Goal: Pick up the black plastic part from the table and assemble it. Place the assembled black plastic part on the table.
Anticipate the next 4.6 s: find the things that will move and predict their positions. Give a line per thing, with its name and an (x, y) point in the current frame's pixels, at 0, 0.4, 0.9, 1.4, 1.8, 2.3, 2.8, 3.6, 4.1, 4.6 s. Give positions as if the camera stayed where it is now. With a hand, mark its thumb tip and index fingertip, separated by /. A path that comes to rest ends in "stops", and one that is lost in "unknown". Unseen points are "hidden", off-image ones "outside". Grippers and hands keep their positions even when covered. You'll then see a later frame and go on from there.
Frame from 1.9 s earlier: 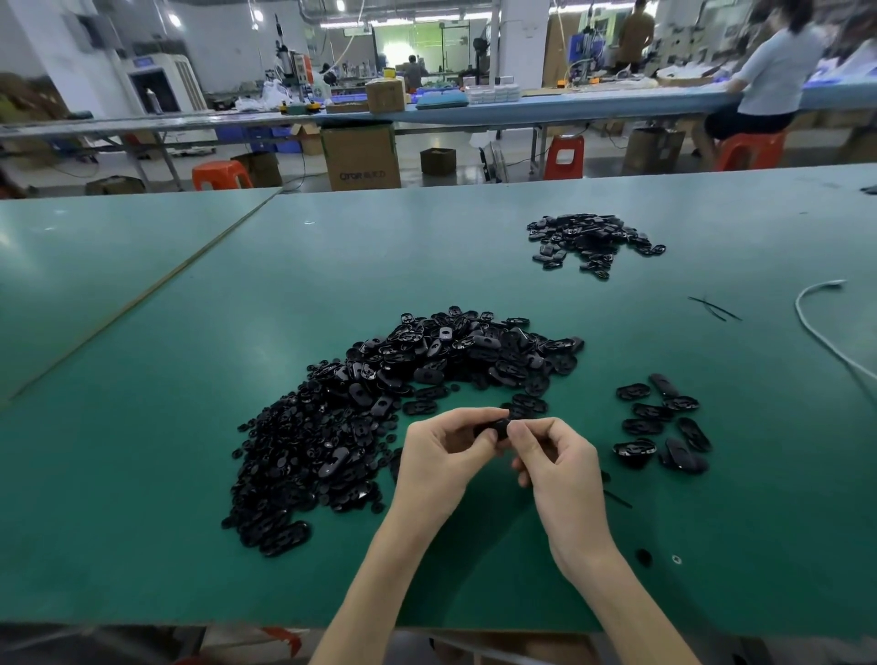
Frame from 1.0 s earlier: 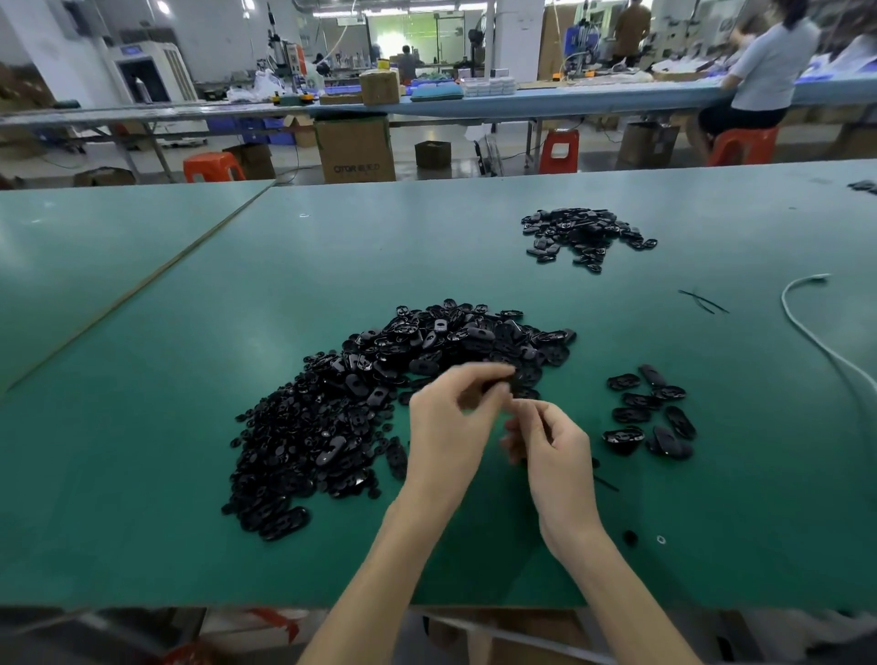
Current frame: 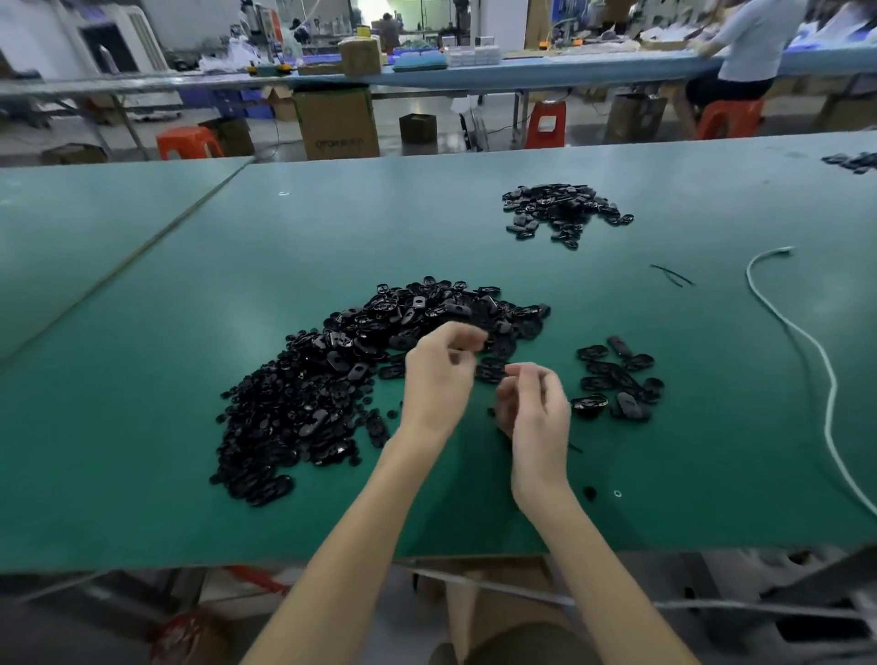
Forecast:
black oval plastic part: hidden (504, 420) (504, 420) (517, 423) (493, 394) (479, 392) (480, 388) (469, 387) stops
left hand: (465, 356)/(486, 342) (485, 410)/(481, 389) (487, 407)/(487, 407) (509, 430)/(505, 427) (481, 404)/(476, 399) (468, 391)/(464, 391) (453, 385)/(457, 378) stops
right hand: (532, 366)/(507, 376) (547, 366)/(515, 375) (552, 370)/(527, 370) (550, 372)/(525, 367) (515, 379)/(506, 368) (494, 380)/(492, 369) (498, 381)/(494, 368) (480, 384)/(483, 376) (474, 389)/(478, 386) (475, 388)/(479, 384)

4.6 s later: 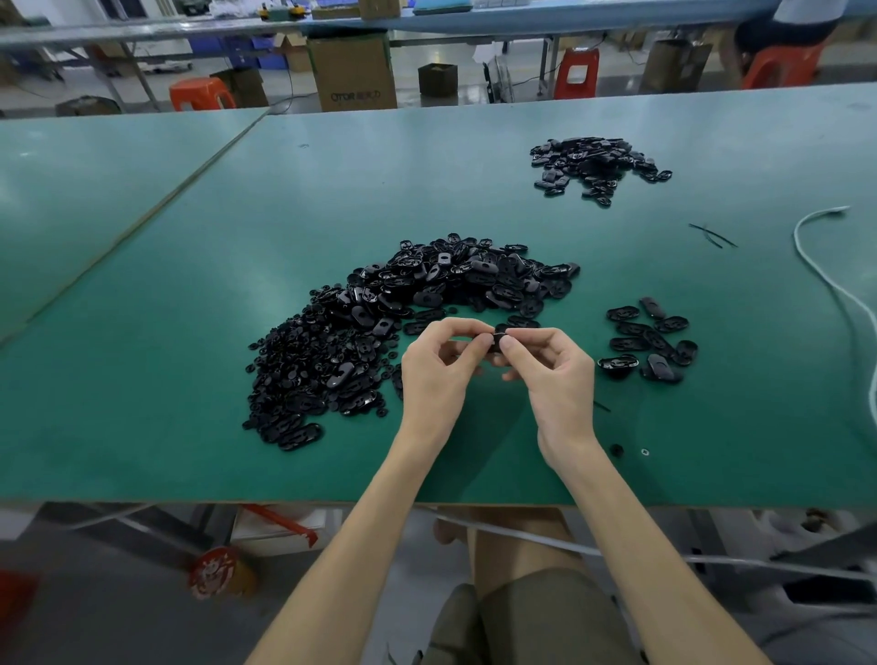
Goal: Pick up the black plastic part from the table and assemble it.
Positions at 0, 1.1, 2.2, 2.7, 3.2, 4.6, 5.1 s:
left hand: (485, 341)/(488, 334) (500, 356)/(495, 335) (496, 353)/(497, 339) stops

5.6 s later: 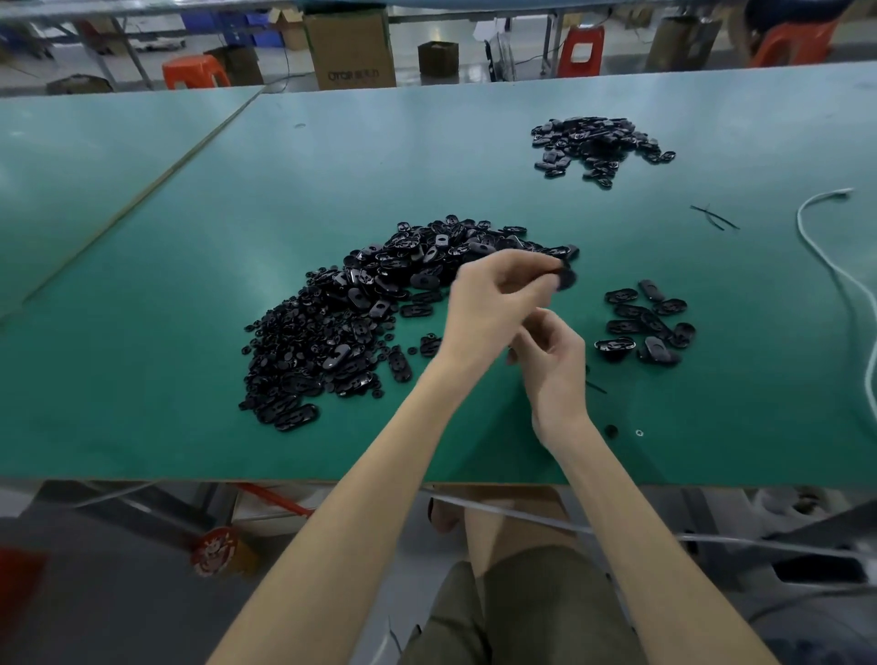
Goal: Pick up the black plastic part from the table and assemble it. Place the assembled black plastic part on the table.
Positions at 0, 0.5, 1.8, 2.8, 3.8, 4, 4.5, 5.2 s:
black oval plastic part: (563, 277) (611, 341) stops
black oval plastic part: (430, 346) (430, 346) (468, 345) (478, 338) (504, 336) stops
left hand: (542, 287)/(549, 272) (562, 306)/(598, 286) (465, 327)/(471, 333) (433, 330)/(436, 329) (492, 313)/(493, 312) stops
right hand: (512, 327)/(505, 328) (517, 339)/(522, 332) (477, 335)/(480, 327) (492, 331)/(488, 321) (519, 317)/(512, 310) stops

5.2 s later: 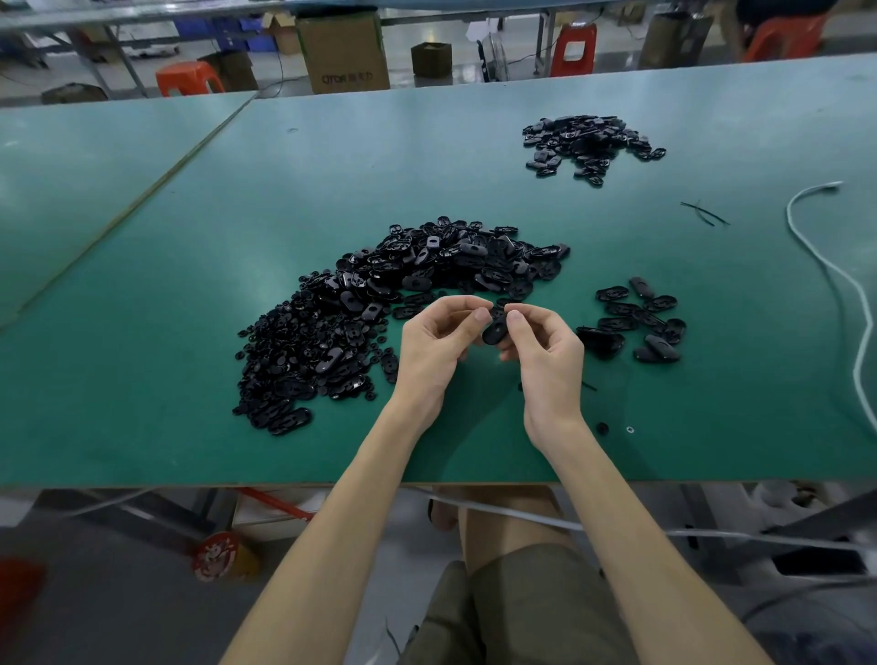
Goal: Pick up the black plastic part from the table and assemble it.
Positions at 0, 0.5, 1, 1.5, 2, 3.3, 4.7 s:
right hand: (514, 315)/(508, 312) (527, 314)/(530, 303) (516, 316)/(519, 304) (506, 319)/(508, 309) (498, 323)/(503, 310) (505, 320)/(508, 311) (509, 317)/(504, 321)

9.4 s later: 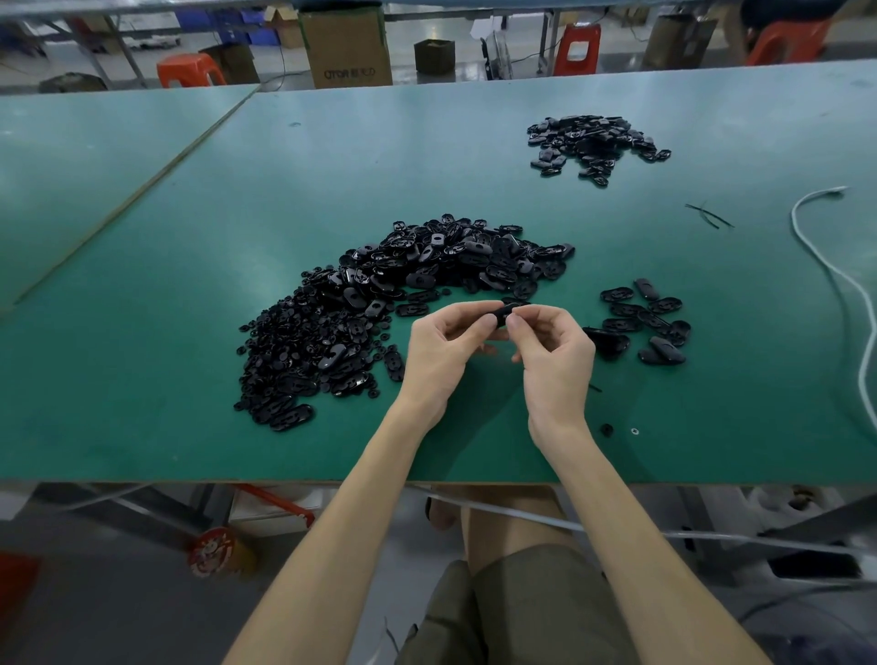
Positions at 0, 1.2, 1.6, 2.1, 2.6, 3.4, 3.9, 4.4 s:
black oval plastic part: (502, 317) (505, 318) (501, 317) (502, 319) (502, 322) (502, 326) (505, 319) (621, 325)
left hand: (490, 323)/(499, 308) (492, 318)/(500, 310) (491, 317)/(501, 310) (499, 324)/(504, 310) (499, 329)/(506, 311) (497, 331)/(502, 317) (492, 326)/(497, 313) (604, 298)/(622, 281)
right hand: (512, 319)/(515, 315) (515, 319)/(514, 317) (509, 316)/(525, 303) (510, 314)/(510, 311) (513, 313)/(511, 315) (511, 316)/(510, 319) (521, 311)/(509, 318) (537, 327)/(514, 321)

